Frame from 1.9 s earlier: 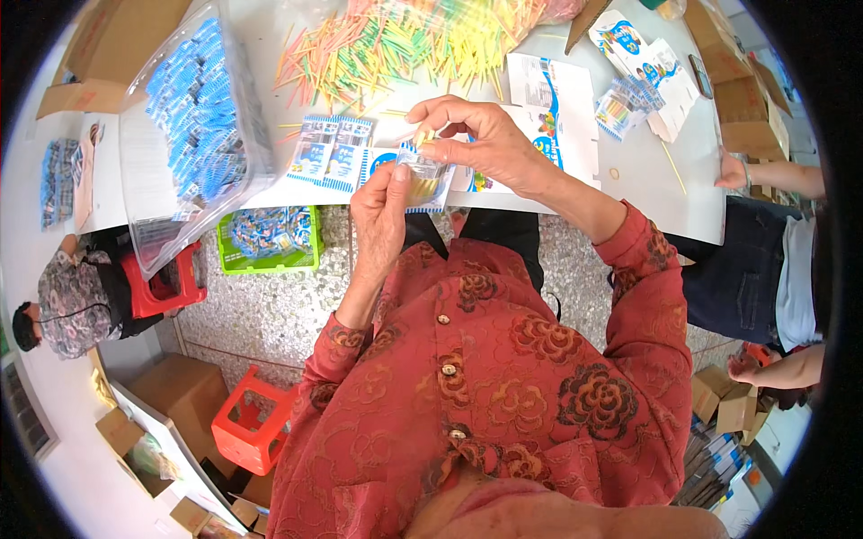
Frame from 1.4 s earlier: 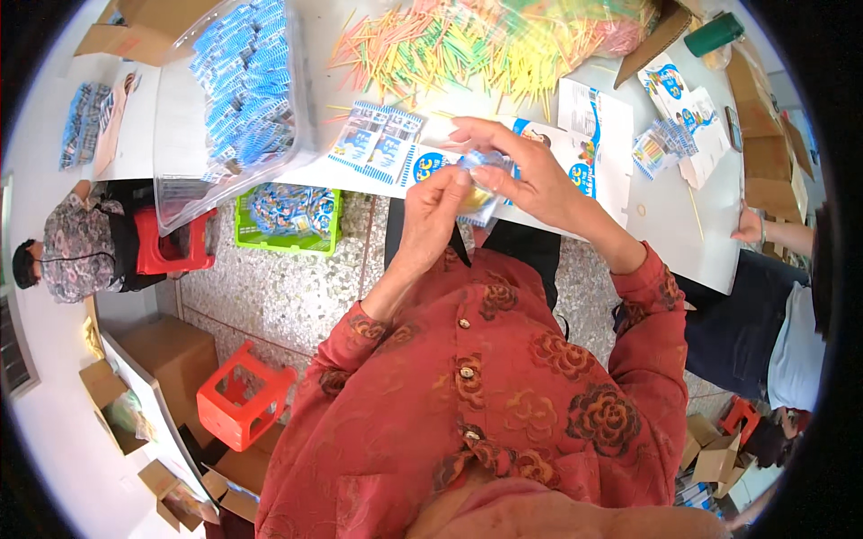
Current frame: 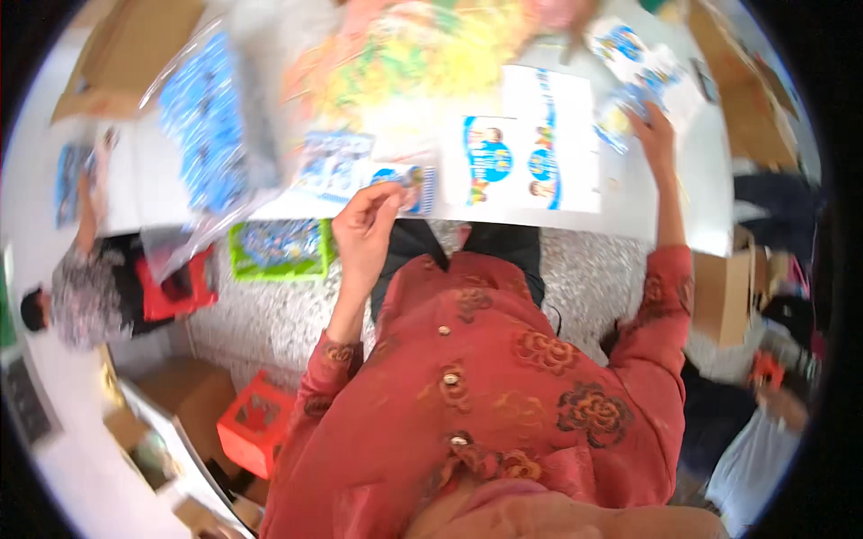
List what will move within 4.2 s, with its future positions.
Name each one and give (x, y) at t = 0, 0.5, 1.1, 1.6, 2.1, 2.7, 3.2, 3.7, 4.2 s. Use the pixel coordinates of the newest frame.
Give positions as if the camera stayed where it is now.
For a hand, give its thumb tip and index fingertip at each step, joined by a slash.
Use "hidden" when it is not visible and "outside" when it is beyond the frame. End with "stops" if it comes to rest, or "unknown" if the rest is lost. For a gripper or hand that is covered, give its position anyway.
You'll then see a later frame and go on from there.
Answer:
clear pouch with blue striped edges: (317, 162) (317, 162) (323, 155) (337, 164) (388, 197) (399, 188) (401, 188) (409, 193) (397, 190)
left hand: (392, 198)/(394, 189) (322, 189)/(303, 172) (326, 158)/(298, 136) (319, 150)/(309, 144) (376, 179)/(374, 174) (392, 200)/(387, 199) (403, 193)/(394, 199) (414, 201)/(407, 199) (396, 198)/(388, 196)
right hand: (627, 114)/(636, 104) (631, 113)/(644, 99) (576, 127)/(575, 112) (497, 137)/(492, 122) (391, 179)/(394, 167) (398, 179)/(391, 157) (430, 181)/(411, 161) (429, 197)/(420, 182) (407, 169)/(398, 158)

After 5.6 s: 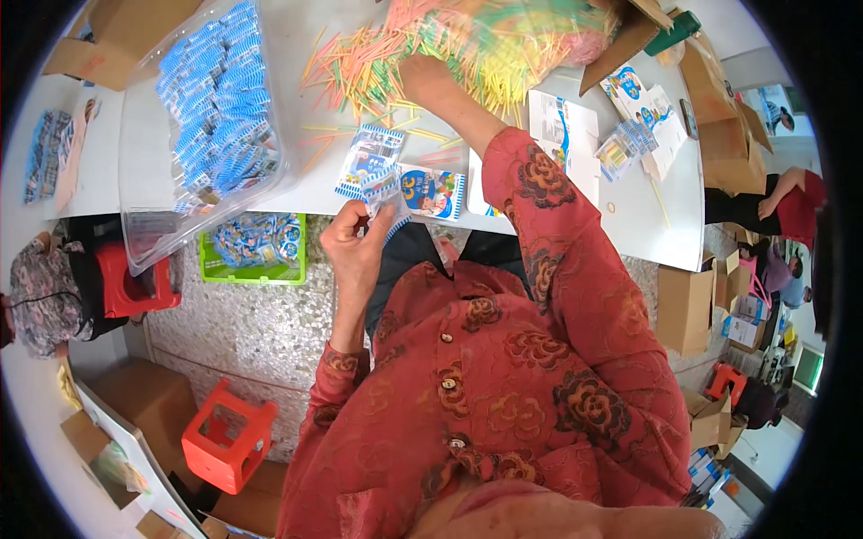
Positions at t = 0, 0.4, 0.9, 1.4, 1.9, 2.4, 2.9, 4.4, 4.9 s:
clear pouch with blue striped edges: (386, 198) (385, 200) (401, 195) (425, 170) (451, 172) (430, 153) (423, 150) (465, 154) (471, 163)
bunch of yellow and green candy sticks: hidden (437, 78) (457, 98) (488, 86) (475, 122) (468, 111) (460, 100) (475, 131) (466, 158)
left hand: (386, 210)/(382, 211) (387, 209)/(382, 212) (399, 204)/(393, 209) (420, 187)/(412, 189) (447, 176)/(441, 175) (432, 162)/(427, 167) (433, 161)/(431, 158) (457, 169)/(456, 165) (460, 172)/(459, 166)
right hand: (407, 79)/(409, 78) (427, 87)/(441, 86) (443, 101)/(455, 86) (467, 102)/(458, 104) (463, 141)/(458, 136) (444, 121)/(437, 118) (451, 111)/(446, 119) (470, 102)/(437, 128) (456, 123)/(431, 126)

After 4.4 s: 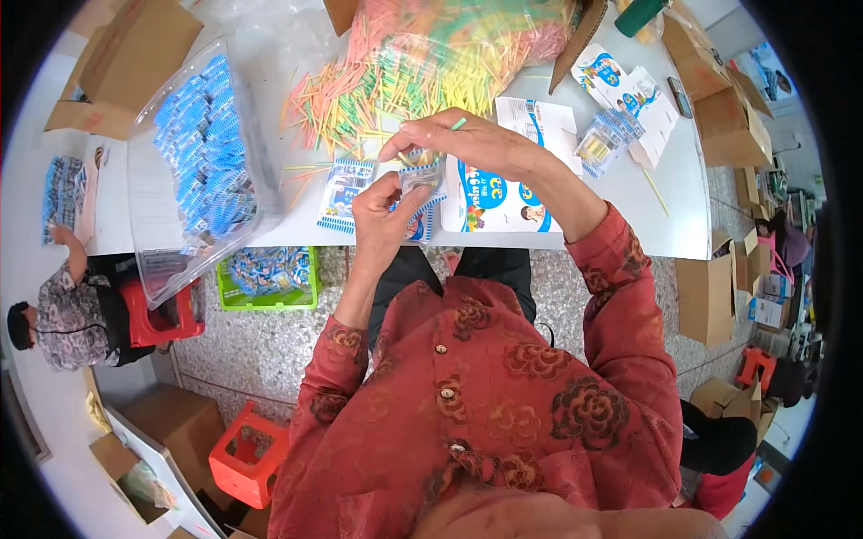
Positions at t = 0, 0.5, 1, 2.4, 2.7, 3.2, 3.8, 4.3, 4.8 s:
clear pouch with blue striped edges: (422, 175) (426, 184) (424, 182) (595, 150) (587, 144) (596, 152) stops
bunch of yellow and green candy sticks: (421, 154) (426, 178) (431, 187) (584, 153) (578, 146) hidden hidden hidden hidden
left hand: (422, 189)/(422, 186) (425, 192)/(425, 186) (415, 183)/(427, 181) (461, 205)/(464, 192) (526, 187)/(530, 175) (376, 173)/(362, 155) (339, 192)/(321, 192) (323, 187)/(322, 189) (332, 188)/(336, 189)
right hand: (406, 127)/(389, 156) (403, 149)/(390, 152) (410, 140)/(387, 140) (586, 144)/(588, 138) (590, 140)/(598, 138) (611, 150)/(623, 139) (540, 151)/(538, 142) (402, 163)/(400, 147) (359, 170)/(373, 169)

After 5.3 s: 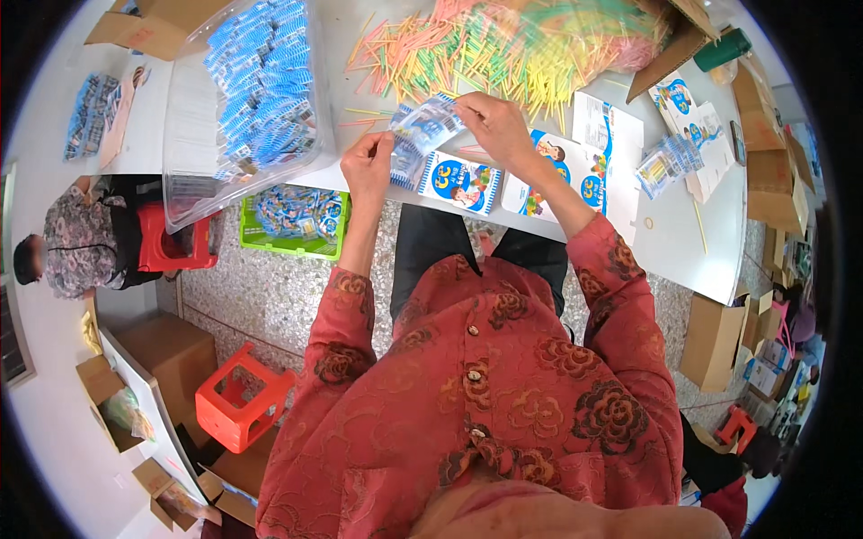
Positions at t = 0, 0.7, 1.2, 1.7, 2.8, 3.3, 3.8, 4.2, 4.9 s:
clear pouch with blue striped edges: (429, 125) (460, 161) (466, 168) (471, 177) (416, 177) (420, 175) (462, 193) (462, 186) (443, 184)
left hand: (387, 135)/(388, 138) (441, 165)/(437, 169) (448, 177)/(441, 177) (448, 184)/(437, 187) (414, 202)/(403, 208) (418, 198)/(408, 204) (452, 207)/(444, 211) (456, 199)/(449, 202) (438, 200)/(433, 204)
right hand: (459, 110)/(459, 109) (463, 145)/(474, 144) (470, 166)/(464, 144) (486, 185)/(476, 162) (472, 154)/(474, 140) (472, 154)/(477, 141) (478, 103)/(478, 98) (498, 105)/(500, 86) (479, 92)/(471, 80)

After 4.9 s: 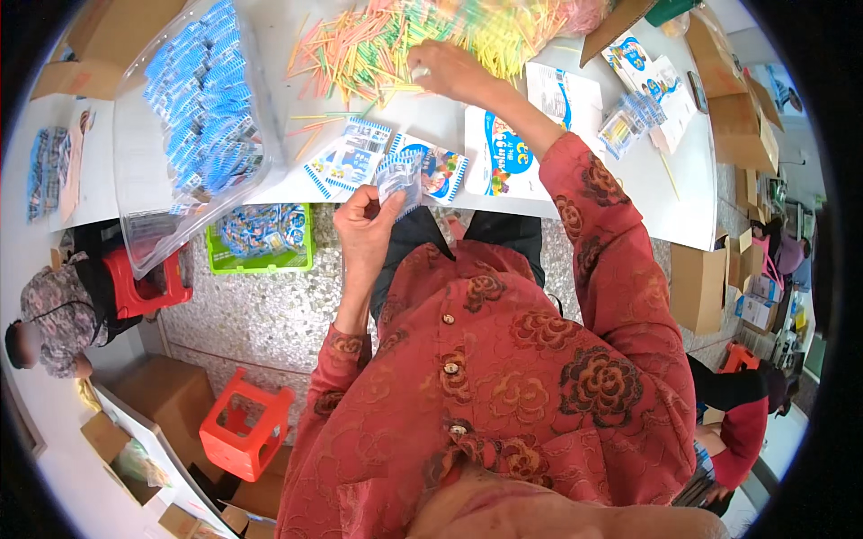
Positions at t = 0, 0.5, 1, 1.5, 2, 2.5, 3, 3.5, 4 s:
clear pouch with blue striped edges: (401, 181) (399, 186) (400, 187) (402, 186) (404, 188) (399, 186) (414, 170) (427, 168) (428, 162)
bunch of yellow candy sticks: hidden hidden hidden hidden hidden (451, 43) (463, 69) (472, 115) (468, 101)
left hand: (398, 195)/(394, 201) (398, 199)/(394, 205) (397, 199)/(392, 210) (399, 200)/(396, 207) (400, 200)/(398, 207) (397, 199)/(394, 209) (410, 186)/(406, 189) (418, 174)/(408, 177) (414, 168)/(401, 169)
right hand: (424, 77)/(414, 66) (427, 60)/(420, 57) (427, 99)/(425, 87) (415, 103)/(408, 102) (414, 99)/(407, 91) (439, 60)/(444, 58) (451, 85)/(449, 79) (458, 127)/(452, 115) (454, 129)/(446, 124)

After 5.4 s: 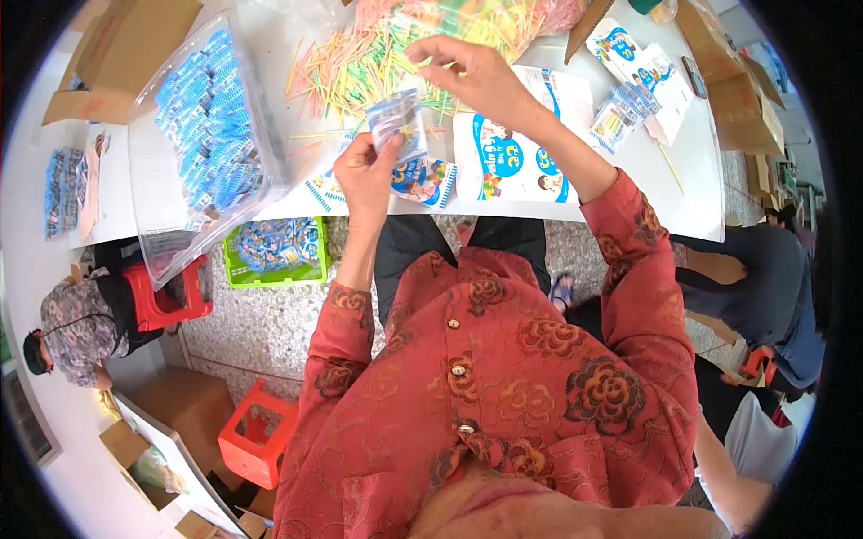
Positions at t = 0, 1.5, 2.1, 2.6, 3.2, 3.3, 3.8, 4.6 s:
clear pouch with blue striped edges: (396, 127) (409, 156) (415, 161) (416, 162) (406, 157) (406, 157) (408, 157) (417, 157)
bunch of green candy sticks: hidden (436, 82) (441, 87) (434, 106) (440, 113) (443, 113) (447, 115) (429, 118)
left hand: (395, 139)/(393, 138) (402, 170)/(395, 170) (406, 175)/(398, 172) (409, 176)/(400, 173) (405, 172)/(396, 176) (406, 171)/(396, 174) (410, 174)/(402, 173) (418, 173)/(416, 167)
right hand: (425, 74)/(413, 57) (429, 85)/(415, 80) (435, 88)/(422, 83) (428, 114)/(419, 107) (434, 121)/(429, 113) (437, 124)/(433, 114) (443, 125)/(439, 114) (423, 127)/(412, 119)

